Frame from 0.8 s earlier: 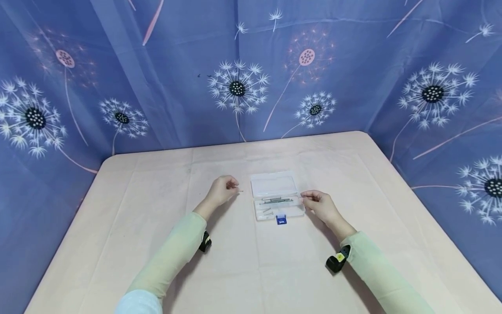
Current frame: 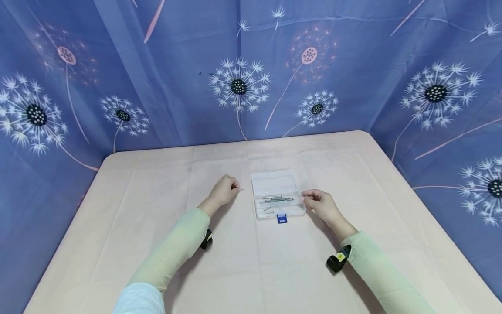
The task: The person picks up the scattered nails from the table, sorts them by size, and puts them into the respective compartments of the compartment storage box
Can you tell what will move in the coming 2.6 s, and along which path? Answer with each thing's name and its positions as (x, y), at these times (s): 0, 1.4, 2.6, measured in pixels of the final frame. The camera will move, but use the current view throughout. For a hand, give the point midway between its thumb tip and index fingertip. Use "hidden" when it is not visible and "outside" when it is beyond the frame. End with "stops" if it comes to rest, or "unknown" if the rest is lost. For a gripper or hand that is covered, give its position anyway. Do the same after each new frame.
small silver nail: (242, 190) (249, 193) (267, 202)
left hand: (241, 190) (248, 191) (269, 204)

